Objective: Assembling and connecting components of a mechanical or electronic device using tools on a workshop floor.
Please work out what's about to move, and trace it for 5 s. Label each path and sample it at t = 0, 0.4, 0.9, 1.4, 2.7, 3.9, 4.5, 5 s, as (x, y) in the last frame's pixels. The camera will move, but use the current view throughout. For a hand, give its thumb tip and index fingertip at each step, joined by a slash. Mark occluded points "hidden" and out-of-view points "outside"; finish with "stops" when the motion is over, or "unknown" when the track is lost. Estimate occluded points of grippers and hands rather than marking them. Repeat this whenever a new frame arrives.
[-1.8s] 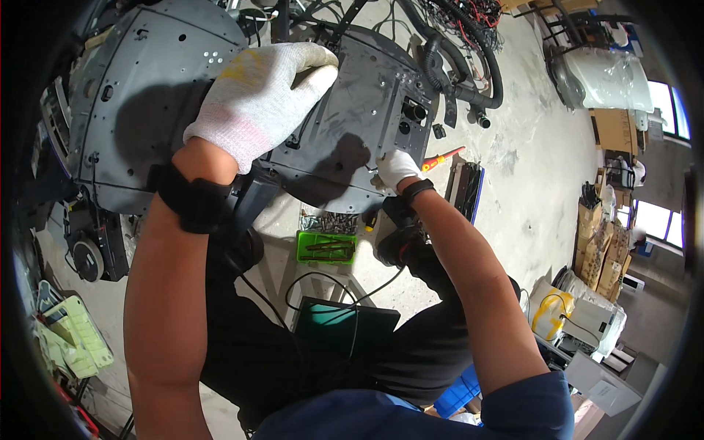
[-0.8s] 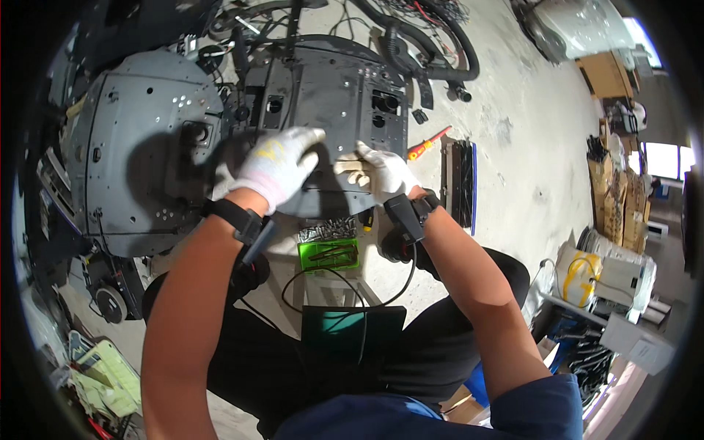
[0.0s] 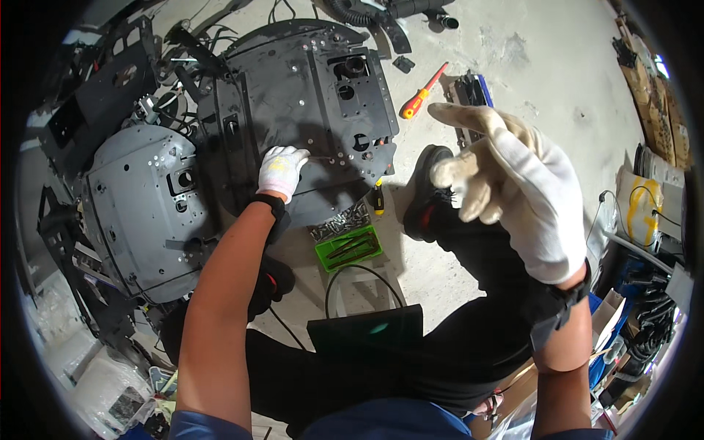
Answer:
left hand: (305, 161)/(305, 156) (305, 159)/(308, 155) (310, 148)/(317, 145) (301, 159)/(310, 150) (301, 171)/(307, 164) (312, 165)/(301, 169) (323, 168)/(315, 165) (329, 164)/(318, 169)
right hand: (505, 114)/(452, 120) (495, 106)/(447, 122) (494, 120)/(442, 137) (496, 118)/(442, 130) (524, 111)/(445, 103) (538, 106)/(461, 109) (507, 104)/(436, 116) (501, 95)/(443, 114)

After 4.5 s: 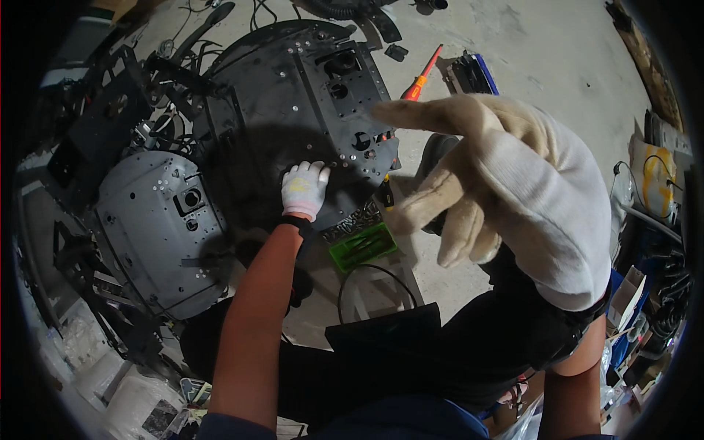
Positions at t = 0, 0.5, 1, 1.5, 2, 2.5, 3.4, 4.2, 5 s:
dark gray metal chassis plate: (295, 123) (295, 123) (295, 123) (295, 123) (295, 123) (295, 123) (291, 126) (329, 117) (333, 115)
L-shaped hex key: (331, 166) (313, 163) (292, 159) (267, 154) (146, 234) (197, 251) (144, 239) (132, 231) (139, 227)
left hand: (327, 171)/(319, 169) (332, 166)/(322, 172) (333, 166)/(320, 173) (277, 142)/(272, 149) (121, 223)/(135, 198) (166, 224)/(181, 212) (107, 232)/(117, 214) (101, 226)/(109, 211) (103, 216)/(117, 198)
right hand: (500, 112)/(419, 125) (491, 100)/(428, 120) (517, 94)/(435, 121) (419, 114)/(385, 126) (339, 156)/(336, 160) (208, 273)/(220, 279) (360, 176)/(345, 185) (429, 139)/(419, 156) (439, 149)/(441, 154)

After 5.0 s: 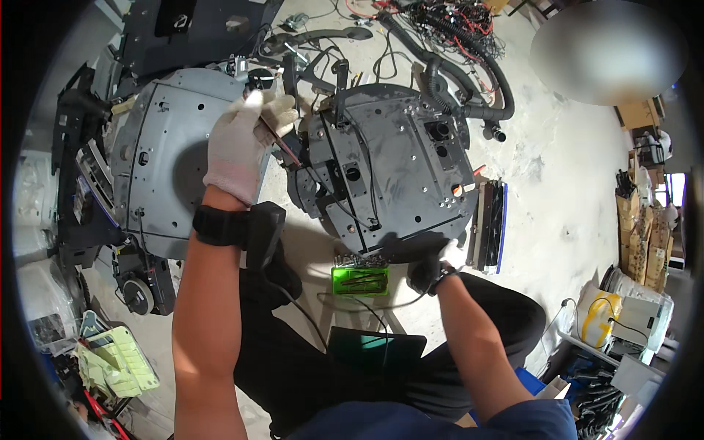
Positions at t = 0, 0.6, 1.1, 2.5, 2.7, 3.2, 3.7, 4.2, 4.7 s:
dark gray metal chassis plate: (391, 170) (386, 148) stops
L-shaped hex key: (275, 136) (352, 145) (422, 176) (432, 187) hidden hidden hidden hidden hidden
left hand: (253, 93)/(275, 95) (364, 160)/(373, 157) (428, 186)/(429, 175) (410, 184)/(405, 181) (430, 170)/(423, 154) (423, 125)/(414, 119) (411, 114)/(407, 103) (415, 111)/(410, 101) (416, 108)/(414, 99)
right hand: (452, 234)/(448, 239) (344, 195)/(356, 193) (415, 197)/(424, 196) (459, 181)/(442, 198) (443, 161)/(434, 174) (360, 114)/(370, 128) (351, 116)/(362, 128) (343, 118)/(353, 126) (348, 120)/(357, 120)

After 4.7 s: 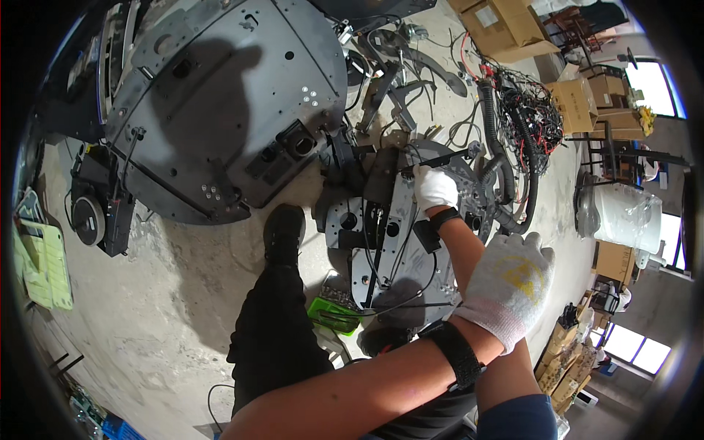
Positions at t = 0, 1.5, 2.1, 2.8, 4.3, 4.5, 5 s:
dark gray metal chassis plate: (409, 225) (409, 225) (409, 225) (409, 225) (427, 241) (428, 241) (420, 237)
left hand: (537, 274)/(537, 261) (543, 268)/(541, 257) (535, 278)/(540, 260) (522, 249)/(516, 238) (451, 120)/(441, 125) (454, 116)/(447, 123) (444, 120)/(443, 125)
right hand: (416, 173)/(421, 175) (422, 168)/(421, 182) (420, 171)/(423, 188) (415, 172)/(411, 190) (438, 306)/(414, 315) (441, 310)/(414, 307) (433, 306)/(409, 300)

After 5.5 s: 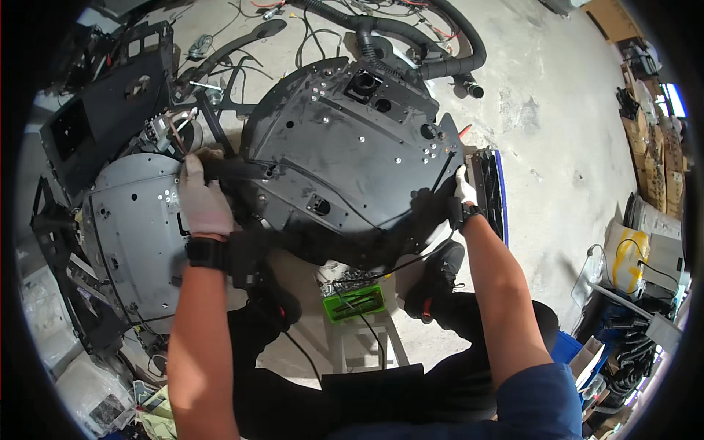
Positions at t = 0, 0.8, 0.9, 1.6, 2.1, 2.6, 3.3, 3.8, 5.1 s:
L-shaped hex key: (178, 137) (246, 211) (244, 213) hidden hidden hidden (249, 203) (249, 176) (261, 179)
left hand: (197, 159)/(207, 151) (243, 220)/(249, 221) (241, 222)/(244, 223) (224, 234)/(228, 239) (271, 243)/(281, 251) (271, 241)/(266, 244) (251, 211)/(253, 209) (248, 184)/(248, 181) (257, 181)/(246, 191)
right hand: (461, 165)/(450, 182) (468, 139)/(463, 140) (465, 148)/(457, 145) (419, 200)/(408, 186) (418, 237)/(408, 222) (415, 243)/(401, 239) (419, 261)/(414, 248) (420, 255)/(417, 245) (425, 277)/(420, 260)

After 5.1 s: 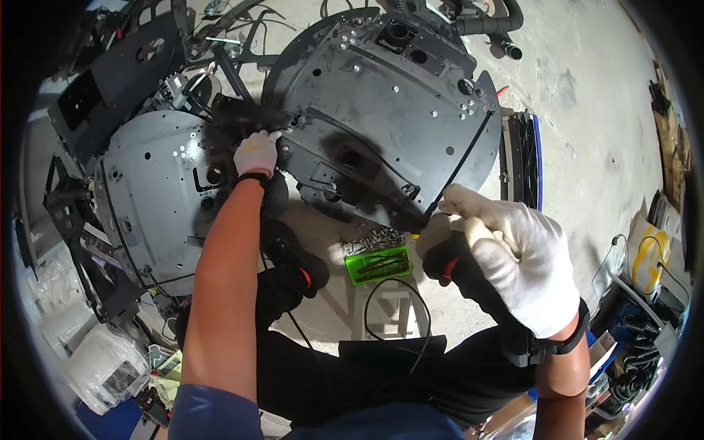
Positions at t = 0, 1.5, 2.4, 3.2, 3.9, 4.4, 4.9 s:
L-shaped hex key: (284, 131) hidden hidden hidden (408, 159) (382, 217) (363, 173)
left hand: (279, 133)/(267, 144) (308, 143)/(313, 150) (309, 102)/(317, 104) (304, 109)/(315, 108) (405, 173)/(401, 152) (368, 229)/(369, 205) (109, 172)/(114, 144)
right hand: (472, 234)/(466, 213) (479, 228)/(472, 202) (476, 224)/(475, 195) (475, 229)/(476, 205) (460, 150)/(468, 157) (385, 203)/(385, 222) (376, 163)/(379, 175)

